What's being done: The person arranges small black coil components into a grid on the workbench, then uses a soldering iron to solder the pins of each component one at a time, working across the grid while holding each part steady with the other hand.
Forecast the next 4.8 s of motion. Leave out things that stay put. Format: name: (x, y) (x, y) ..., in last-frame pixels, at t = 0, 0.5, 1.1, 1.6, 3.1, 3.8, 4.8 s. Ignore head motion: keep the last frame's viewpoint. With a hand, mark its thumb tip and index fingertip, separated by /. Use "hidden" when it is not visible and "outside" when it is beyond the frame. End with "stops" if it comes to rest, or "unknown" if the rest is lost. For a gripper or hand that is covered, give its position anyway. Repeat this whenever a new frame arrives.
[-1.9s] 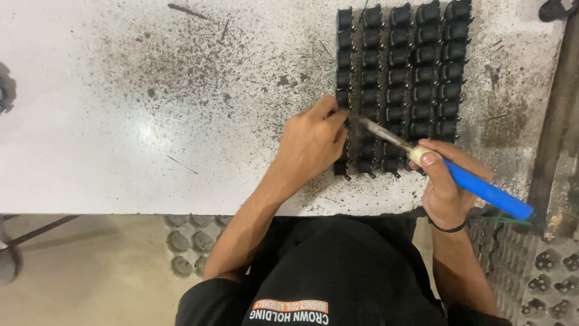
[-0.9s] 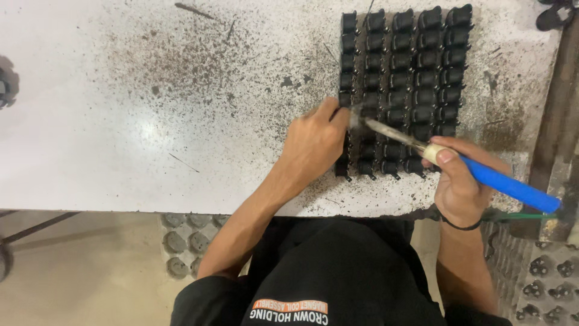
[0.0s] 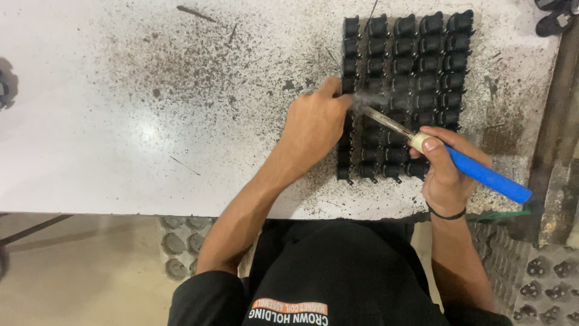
soldering iron with blue handle: (443, 152) (448, 151) (447, 150) (449, 138) (449, 133) (448, 131) (444, 114)
left hand: (339, 109)/(348, 102) (341, 111)/(348, 103) (343, 107)/(346, 100) (334, 37)/(357, 17) (344, 93)/(352, 84) (345, 87)/(349, 84) (345, 68)/(352, 63)
right hand: (431, 140)/(424, 131) (435, 138)/(430, 128) (429, 138)/(426, 130) (437, 127)/(433, 115) (440, 118)/(435, 106) (434, 119)/(430, 107) (432, 100)/(429, 89)

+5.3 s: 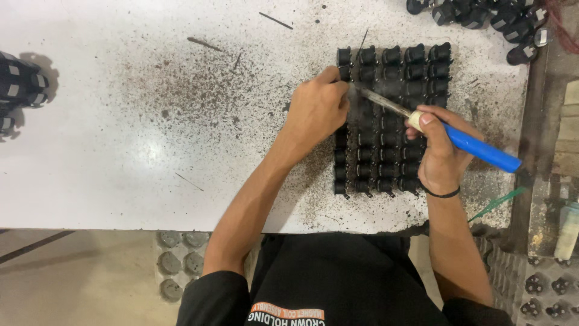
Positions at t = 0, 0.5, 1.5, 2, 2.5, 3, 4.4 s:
soldering iron with blue handle: (438, 129) (433, 130) (434, 110) (438, 104) (442, 103) (444, 98) (442, 83)
left hand: (342, 95)/(346, 91) (339, 93)/(345, 89) (332, 82)/(342, 72) (338, 75)/(344, 73) (340, 74)/(344, 71) (346, 70)/(345, 68) (345, 59)/(342, 58)
right hand: (426, 117)/(420, 108) (423, 117)/(419, 108) (420, 101)/(417, 90) (423, 92)/(416, 86) (427, 90)/(423, 82) (431, 87)/(424, 80) (430, 71)/(424, 66)

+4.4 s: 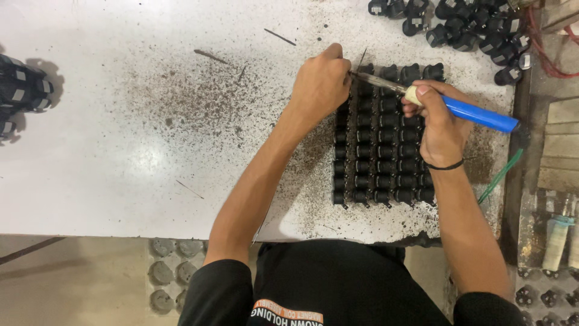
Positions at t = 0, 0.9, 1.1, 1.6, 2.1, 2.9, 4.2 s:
soldering iron with blue handle: (435, 101) (432, 98) (466, 91) (449, 107) (446, 108) (451, 108) (452, 120)
left hand: (343, 75)/(341, 74) (340, 68)/(339, 70) (350, 59)/(348, 62) (355, 56)/(372, 43) (359, 71)/(362, 72) (358, 73)/(363, 72) (356, 88)/(357, 89)
right hand: (424, 89)/(418, 84) (417, 88)/(414, 79) (458, 78)/(449, 69) (440, 94)/(435, 85) (433, 97)/(429, 87) (441, 94)/(436, 87) (439, 108)/(432, 103)

